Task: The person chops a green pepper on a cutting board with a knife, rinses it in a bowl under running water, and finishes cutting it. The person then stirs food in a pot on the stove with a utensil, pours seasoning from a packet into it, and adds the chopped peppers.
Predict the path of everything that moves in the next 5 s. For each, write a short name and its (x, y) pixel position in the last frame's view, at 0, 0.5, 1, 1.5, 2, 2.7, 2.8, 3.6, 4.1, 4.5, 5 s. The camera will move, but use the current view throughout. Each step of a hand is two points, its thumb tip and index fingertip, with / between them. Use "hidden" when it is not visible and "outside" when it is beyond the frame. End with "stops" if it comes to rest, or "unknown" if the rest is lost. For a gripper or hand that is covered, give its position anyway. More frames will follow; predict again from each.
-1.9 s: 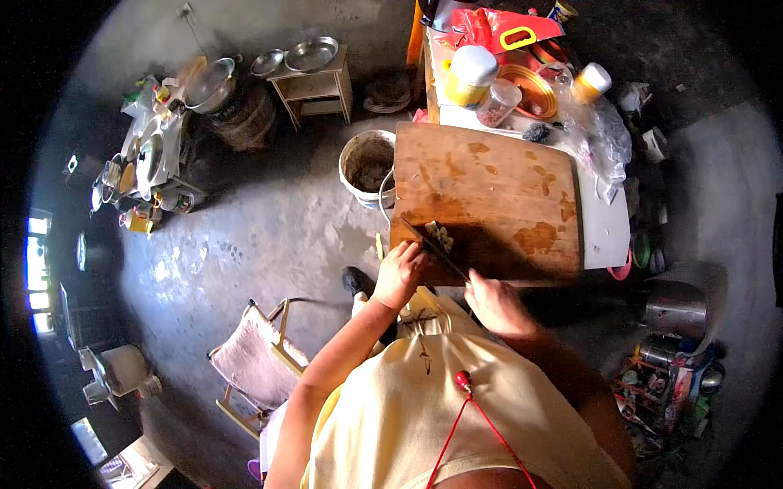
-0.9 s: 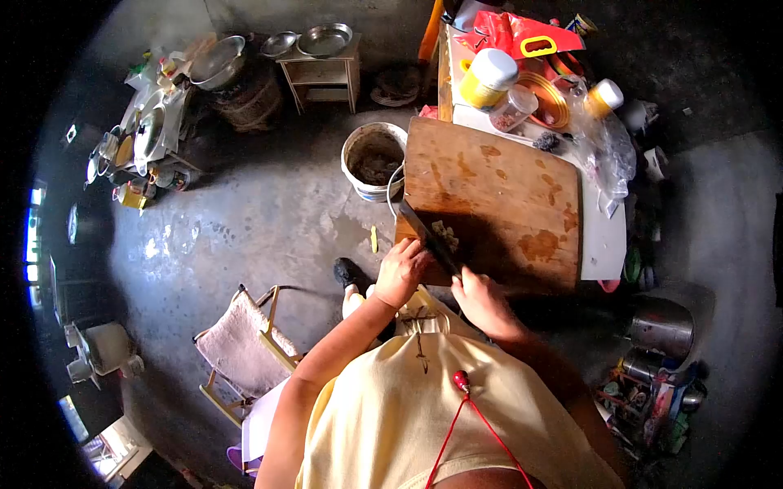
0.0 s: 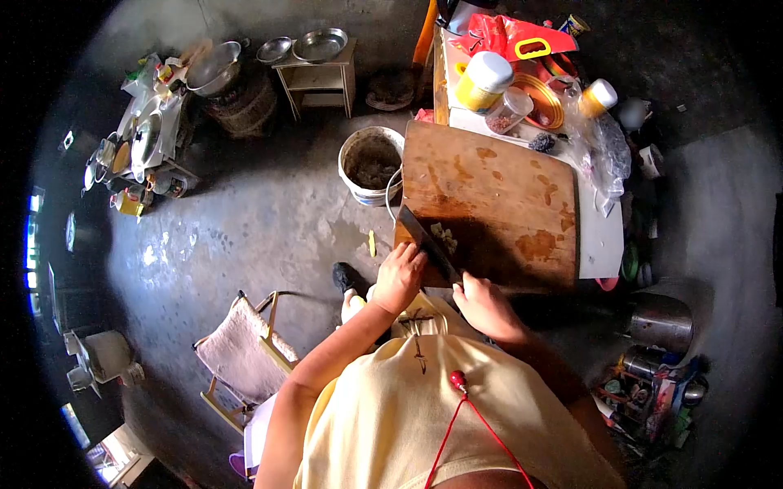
cleaver knife: (431, 246) (427, 247) (426, 252) (424, 232) (423, 245) (414, 217) (418, 222) (424, 241) (415, 238) (421, 250) (418, 246)
green pepper: hidden hidden hidden (417, 255) (415, 253) hidden hidden (426, 235) stops
right hand: (458, 282)/(464, 279) (456, 287)/(464, 287) (453, 288)/(460, 287) (444, 272)/(453, 268) (443, 287)/(447, 283) (431, 259)/(439, 259) (439, 262)/(447, 262) (457, 279)/(465, 280) (444, 277)/(452, 279) (453, 289)/(460, 288) (446, 284)/(453, 286)

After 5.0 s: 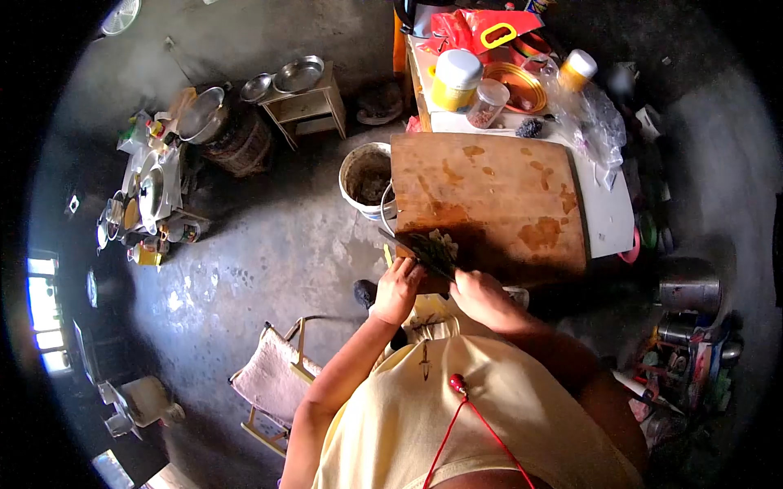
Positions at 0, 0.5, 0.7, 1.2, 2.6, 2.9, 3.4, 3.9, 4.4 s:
cleaver knife: (418, 256) (425, 256) (405, 239) (402, 240) (419, 258) (401, 234) (396, 243) (413, 252) (408, 234)
right hand: (451, 288)/(459, 289) (457, 286)/(468, 288) (440, 276)/(447, 274) (438, 278)/(444, 277) (454, 292)/(461, 291) (431, 273)/(436, 270) (433, 283)/(438, 281) (446, 293)/(454, 286) (437, 275)/(443, 272)

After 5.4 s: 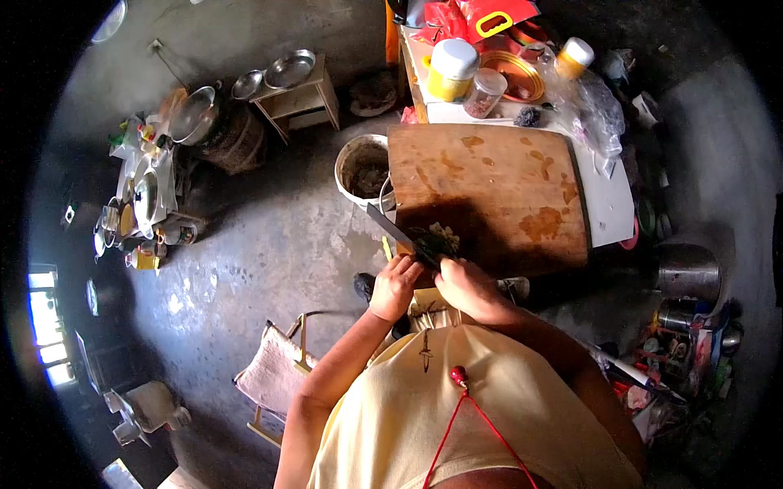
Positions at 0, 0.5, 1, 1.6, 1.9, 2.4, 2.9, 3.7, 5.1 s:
cleaver knife: (403, 236) (408, 242) (402, 225) (405, 221) (414, 239) (402, 231) (407, 248) (525, 263) (484, 266)
green pepper: (427, 244) (427, 244) (430, 243) (432, 241) (432, 243) (431, 244) (434, 247) (450, 253) (437, 257)
left hand: (411, 278)/(420, 267) (409, 279)/(420, 267) (411, 277)/(418, 267) (409, 277)/(416, 268) (410, 276)/(416, 269) (411, 273)/(415, 267) (397, 242)/(405, 234) (460, 260)/(444, 241) (445, 262)/(438, 246)
right hand: (440, 277)/(446, 275) (443, 276)/(453, 275) (433, 267)/(438, 266) (431, 268)/(436, 261) (441, 274)/(449, 272) (434, 273)/(438, 271) (437, 274)/(451, 267) (524, 298)/(530, 302) (496, 300)/(502, 305)

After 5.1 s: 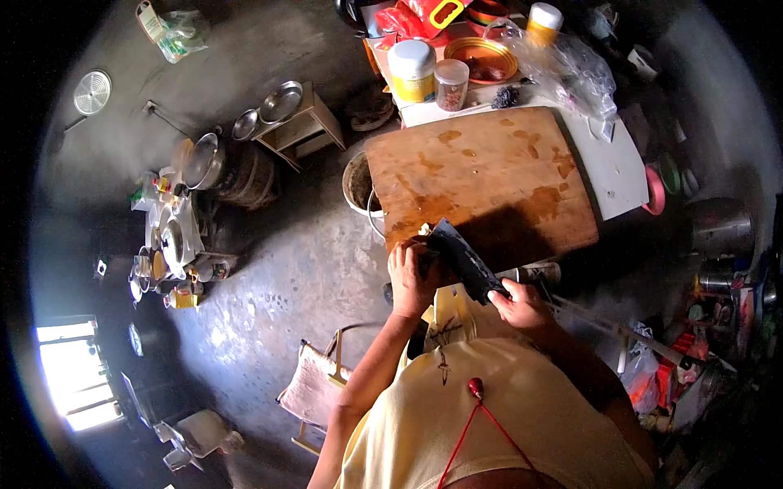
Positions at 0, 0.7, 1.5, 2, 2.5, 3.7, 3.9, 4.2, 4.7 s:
cleaver knife: (465, 262) (421, 256) (407, 216) (463, 213) (503, 204) (443, 210) (443, 210) hidden hidden
green pepper: (425, 259) (414, 239) (401, 212) (399, 242) (364, 309) (233, 319) (220, 307) (204, 272) (172, 263)
left hand: (435, 263)/(423, 248) (401, 244)/(384, 229) (375, 192)/(384, 174) (379, 225)/(381, 206) (345, 297)/(347, 282) (227, 304)/(232, 290) (216, 294)/(221, 281) (194, 268)/(197, 257) (165, 266)/(165, 260)
right hand: (491, 294)/(499, 299) (444, 290)/(453, 293) (443, 261)/(452, 269) (498, 255)/(499, 260) (534, 223)/(542, 230) (220, 310)/(216, 307) (208, 297)/(204, 294) (188, 237)/(185, 234) (202, 174)/(201, 170)

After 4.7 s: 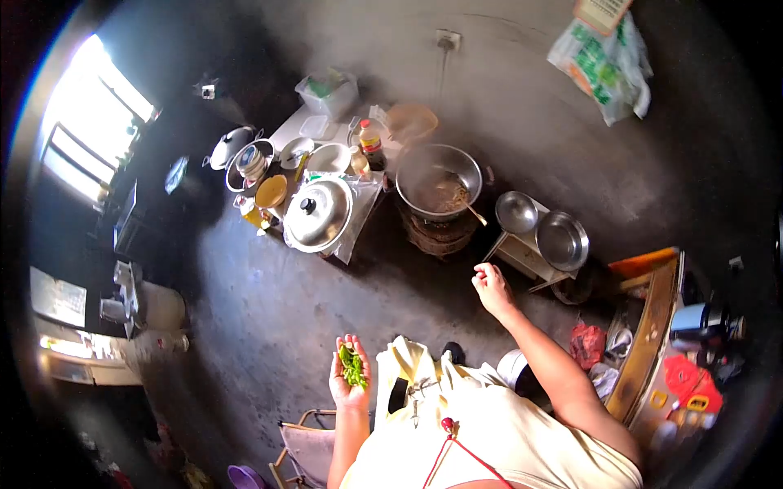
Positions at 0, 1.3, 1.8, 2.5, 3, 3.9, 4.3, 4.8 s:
green pepper: (352, 366) (328, 219) (323, 216) (326, 216) (333, 214) (372, 192) (387, 190) (405, 184)
metal cooking utensil: (471, 209) (452, 194) (448, 196) (445, 197) (446, 196) (449, 192) (455, 187) (472, 189)
left hand: (335, 352)/(338, 339) (318, 208)/(328, 202) (314, 205)/(324, 199) (319, 201)/(328, 197) (328, 196)/(338, 192) (365, 175)/(370, 169) (380, 172)/(384, 166) (398, 166)/(402, 160)
right hand: (475, 278)/(478, 269) (458, 201)/(460, 198) (451, 204)/(452, 199) (450, 203)/(450, 199) (465, 207)/(463, 209) (458, 193)/(454, 205) (466, 194)/(465, 198) (477, 196)/(476, 197)

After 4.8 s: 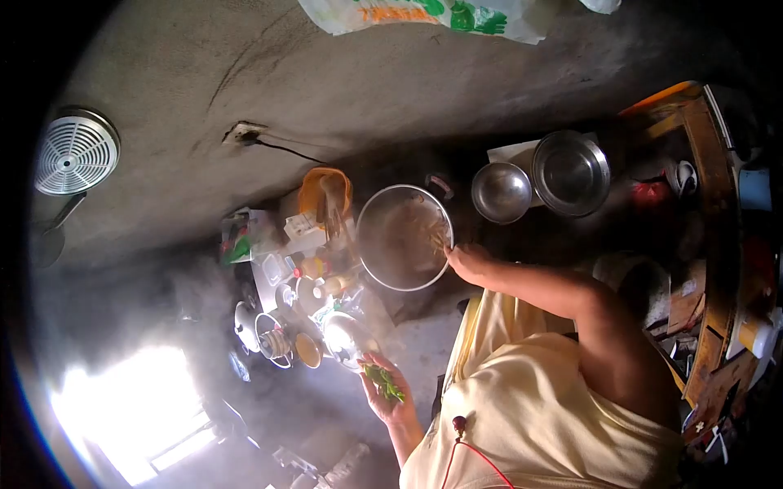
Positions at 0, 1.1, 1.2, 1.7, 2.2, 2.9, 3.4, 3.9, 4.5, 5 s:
green pepper: (384, 381) (386, 378) (384, 378) (377, 388) (374, 394) (368, 416) (355, 432) (348, 419) (350, 417) (351, 409)
metal cooking utensil: (440, 246) (445, 259) (445, 251) (438, 263) (445, 252) (427, 249) (425, 264) (433, 271) (421, 295) (429, 275)
left hand: (363, 372)/(359, 361) (367, 369)/(363, 357) (363, 368)/(360, 357) (356, 381)/(353, 369) (353, 388)/(351, 376) (349, 414)/(344, 404) (337, 430)/(332, 422) (330, 413)/(326, 404) (334, 412)/(331, 403) (335, 405)/(331, 395)
right hand: (450, 255)/(451, 249) (465, 260)/(469, 260) (464, 256)/(467, 255) (452, 266)/(448, 265) (458, 256)/(459, 252) (439, 252)/(437, 245) (442, 260)/(445, 257) (444, 268)/(445, 264) (445, 295)/(441, 291) (452, 277)/(455, 275)

